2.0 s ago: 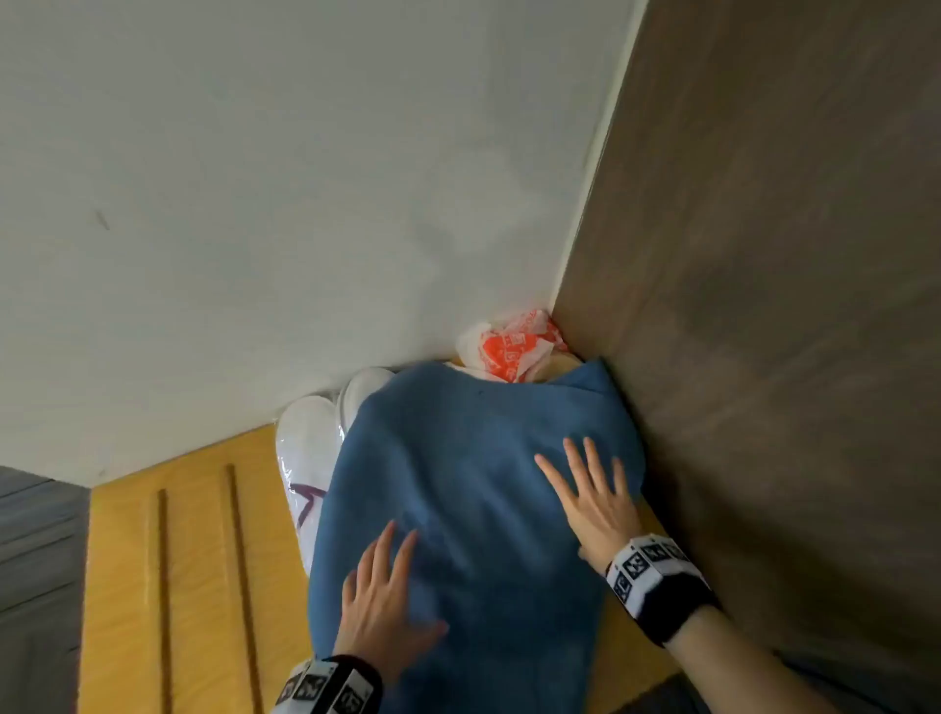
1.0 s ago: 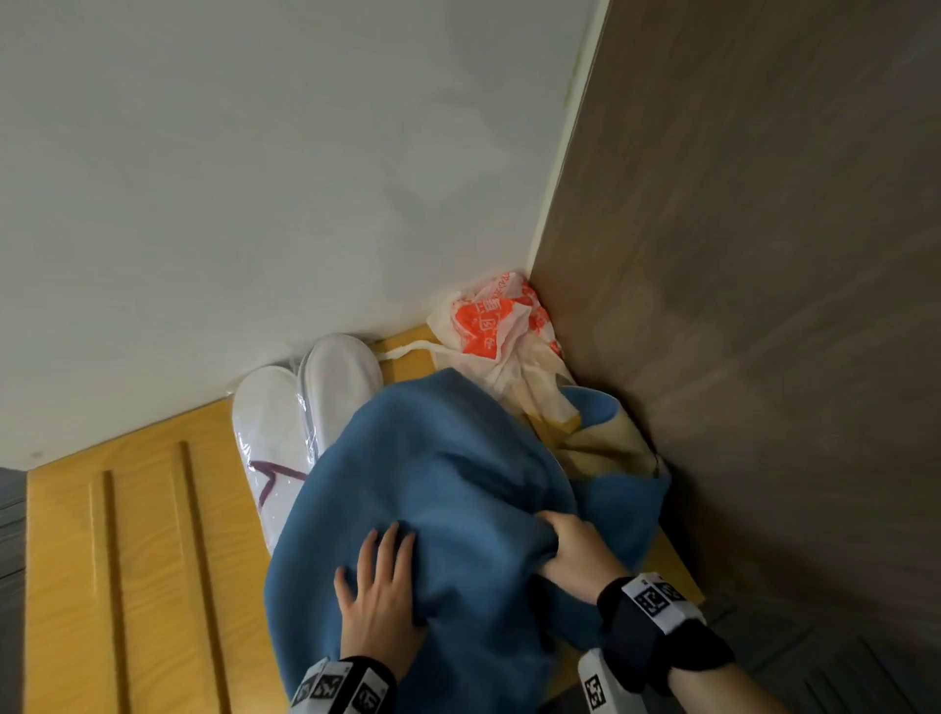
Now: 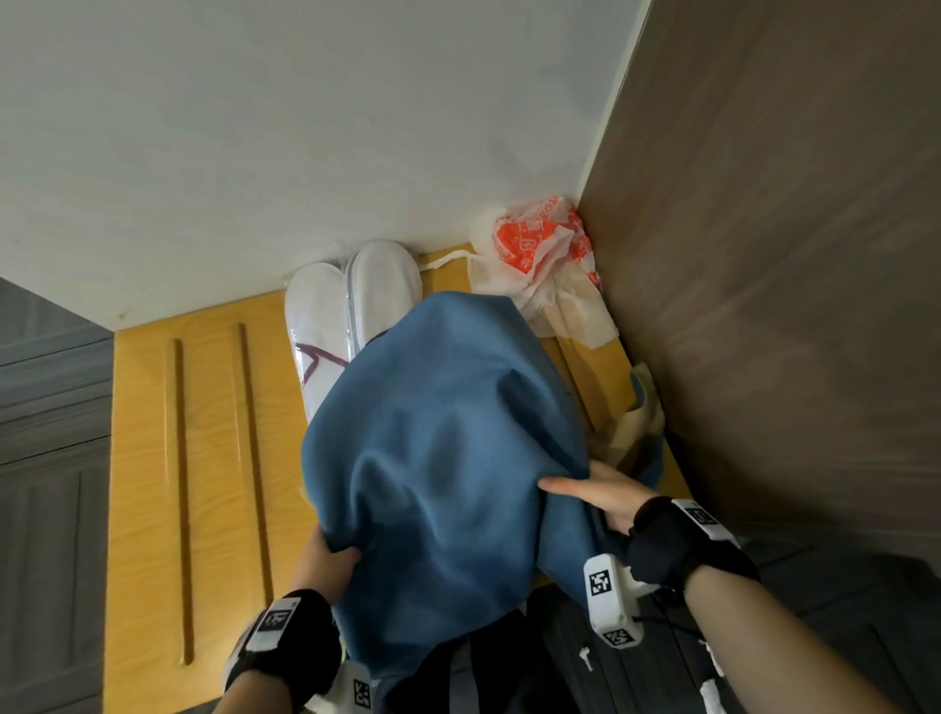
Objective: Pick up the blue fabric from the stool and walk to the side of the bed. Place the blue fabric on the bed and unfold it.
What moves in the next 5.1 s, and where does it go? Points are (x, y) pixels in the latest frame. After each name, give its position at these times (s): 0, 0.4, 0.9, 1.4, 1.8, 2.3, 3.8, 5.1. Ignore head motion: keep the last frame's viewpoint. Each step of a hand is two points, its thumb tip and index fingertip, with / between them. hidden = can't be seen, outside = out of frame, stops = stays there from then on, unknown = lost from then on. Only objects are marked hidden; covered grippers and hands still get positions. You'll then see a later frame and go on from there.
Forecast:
blue fabric with tan backing: (448, 464) (436, 460) (426, 465) (505, 602) outside hidden hidden hidden
left hand: (354, 558)/(345, 527) (384, 515)/(368, 503) (383, 526)/(371, 497) (447, 653)/(457, 599) outside unknown
right hand: (532, 488)/(534, 464) (503, 544)/(517, 519) (454, 544)/(510, 524) outside/(530, 706) outside unknown

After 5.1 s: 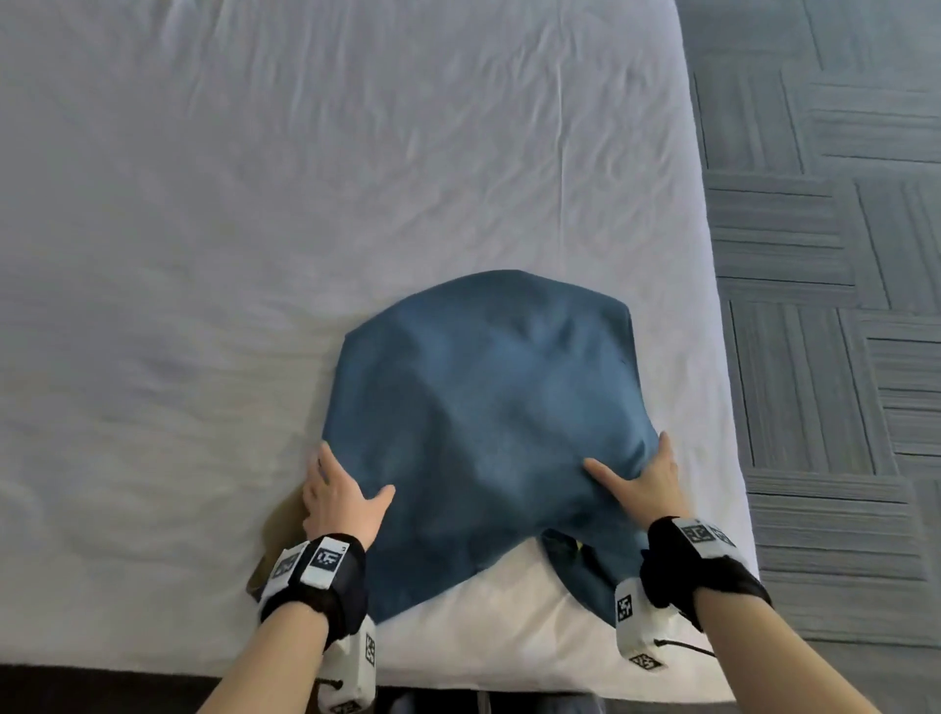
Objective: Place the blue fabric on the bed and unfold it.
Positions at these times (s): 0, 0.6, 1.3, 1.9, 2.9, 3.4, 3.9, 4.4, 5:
blue fabric with tan backing: (485, 420) (490, 387) (477, 399) (483, 454) (474, 463) (470, 530) (472, 531) (454, 525) (457, 535)
left hand: (389, 487)/(320, 447) (330, 300)/(320, 278) (424, 508)/(407, 473) (399, 487)/(354, 454) (356, 510)/(346, 493) (333, 674)/(321, 650) (354, 591)/(360, 618) (311, 613)/(302, 586) (370, 451)/(367, 413)
right hand: (584, 463)/(656, 435) (605, 437)/(603, 453) (467, 505)/(477, 495) (567, 629)/(564, 622) (539, 622)/(543, 593) (598, 677)/(598, 669) (567, 619)/(577, 613) (572, 700)/(576, 699) (598, 508)/(668, 454)

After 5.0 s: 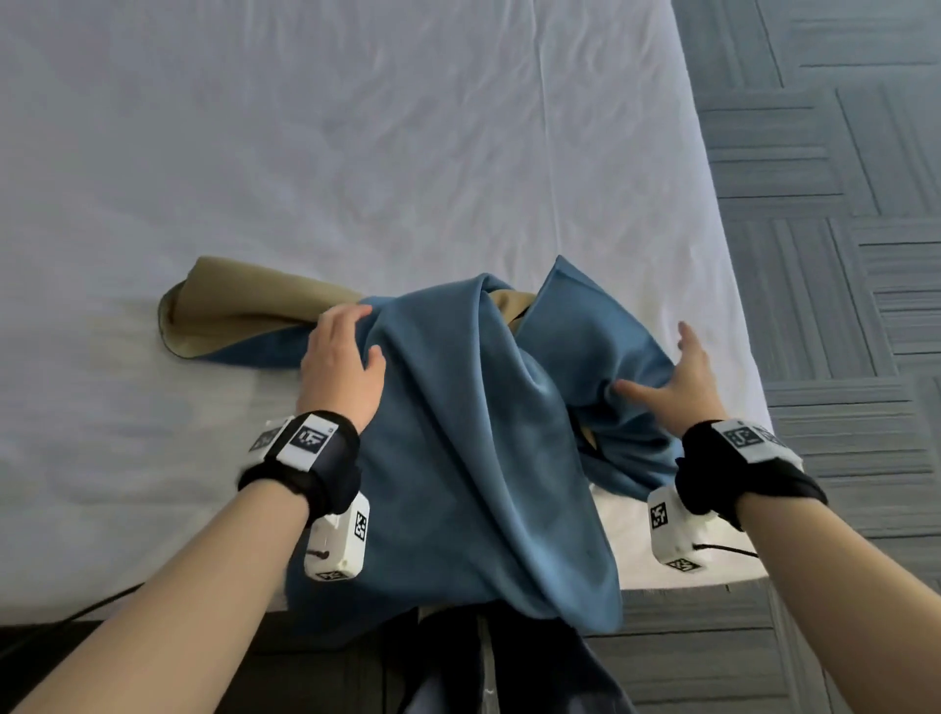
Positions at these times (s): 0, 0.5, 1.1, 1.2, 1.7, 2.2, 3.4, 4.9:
blue fabric with tan backing: (470, 427) (463, 432) (437, 388) (438, 332) (463, 306) (460, 309) (463, 265) (472, 364)
left hand: (370, 346)/(362, 308) (362, 332)/(393, 289) (325, 320)/(355, 320) (340, 284)/(358, 287) (364, 249)/(381, 260) (376, 295)/(383, 280) (384, 366)/(364, 356) (394, 521)/(377, 481)
right hand: (615, 386)/(681, 325) (582, 406)/(588, 354) (601, 277)/(600, 244) (617, 208)/(615, 169) (560, 279)/(568, 262) (536, 272)/(543, 214) (542, 407)/(561, 393) (598, 488)/(602, 494)

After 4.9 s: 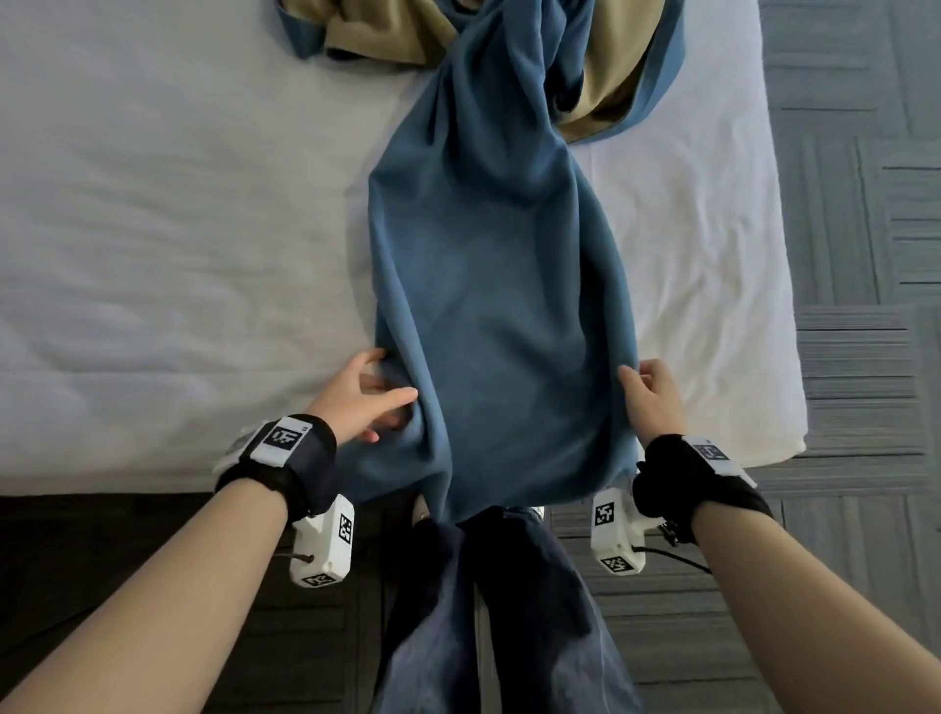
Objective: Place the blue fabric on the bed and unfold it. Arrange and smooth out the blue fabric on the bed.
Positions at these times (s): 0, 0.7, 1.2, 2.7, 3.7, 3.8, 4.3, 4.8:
blue fabric with tan backing: (493, 236) (491, 242) (495, 244) (496, 271) (493, 228) (493, 228) (531, 212) (489, 191)
left hand: (409, 393)/(390, 355) (312, 445)/(292, 421) (316, 467)/(295, 452) (259, 453)/(236, 450) (389, 349)/(375, 314) (385, 362)/(372, 327) (538, 392)/(495, 372) (558, 270)/(547, 276)
right hand: (620, 367)/(624, 374) (666, 420)/(677, 408) (701, 422)/(698, 409) (707, 435)/(712, 435) (605, 373)/(581, 334) (622, 365)/(593, 330) (713, 325)/(675, 323) (665, 169)/(624, 147)

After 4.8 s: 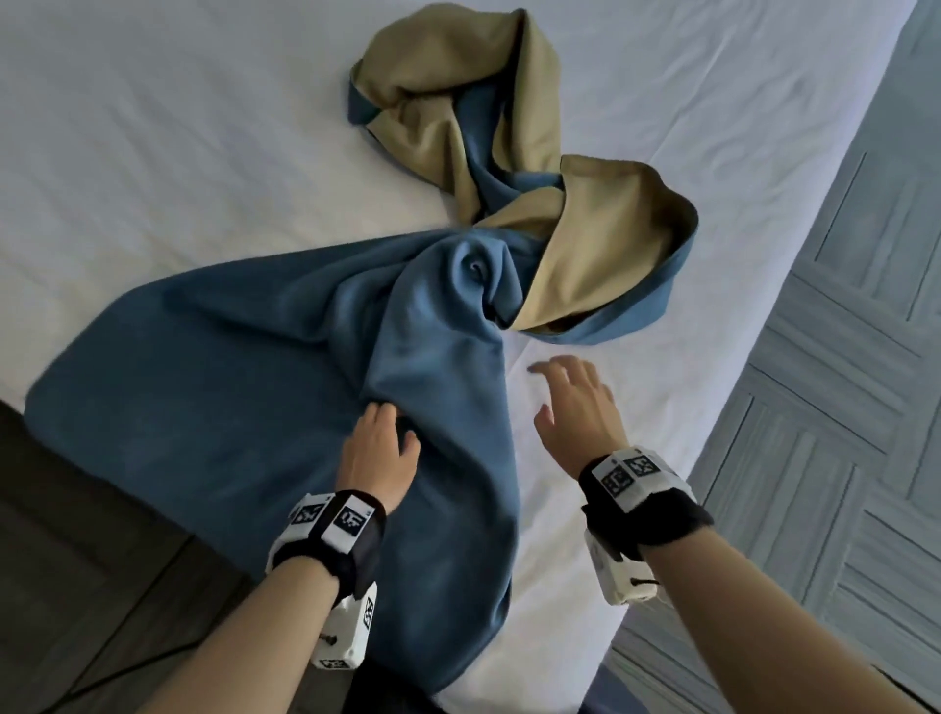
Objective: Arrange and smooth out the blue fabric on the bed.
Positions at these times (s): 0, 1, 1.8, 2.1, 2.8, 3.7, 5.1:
blue fabric with tan backing: (397, 324) (446, 314) (451, 298) (506, 255) (538, 224) (568, 128) (662, 6)
left hand: (409, 430)/(400, 427) (572, 323)/(546, 276) (530, 304)/(515, 254) (558, 263)/(521, 243) (561, 222)/(508, 188) (630, 133)/(573, 99) outside
right hand: (551, 408)/(534, 365) (617, 355)/(576, 292) (537, 189)/(515, 175) (647, 139)/(638, 123) (654, 167)/(606, 161) (700, 121)/(646, 62) outside

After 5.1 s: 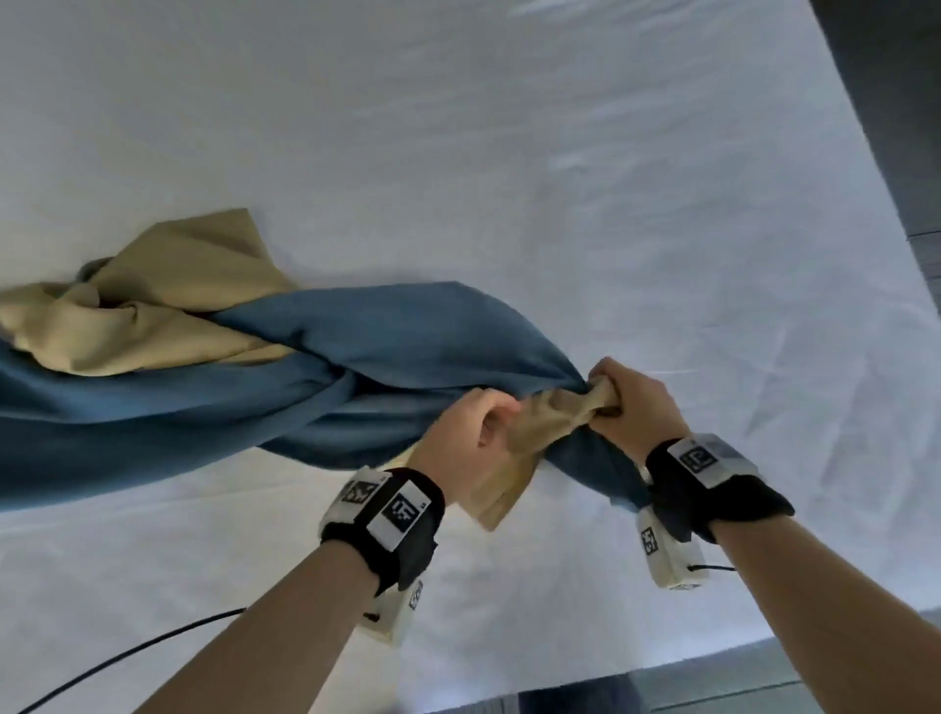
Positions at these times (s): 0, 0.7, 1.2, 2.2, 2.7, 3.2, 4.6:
blue fabric with tan backing: (309, 375) (488, 350) (510, 344) (730, 309) (789, 261) (776, 293) (681, 295)
left hand: (507, 435)/(522, 410) (591, 428)/(598, 332) (551, 384)/(560, 342) (819, 367)/(808, 284) (880, 258)/(881, 244) (858, 280)/(857, 246) (668, 376)/(652, 339)
right hand: (584, 416)/(587, 394) (668, 450)/(696, 359) (686, 398)/(680, 376) (929, 370)/(934, 280) outside outside (784, 301)/(755, 247)

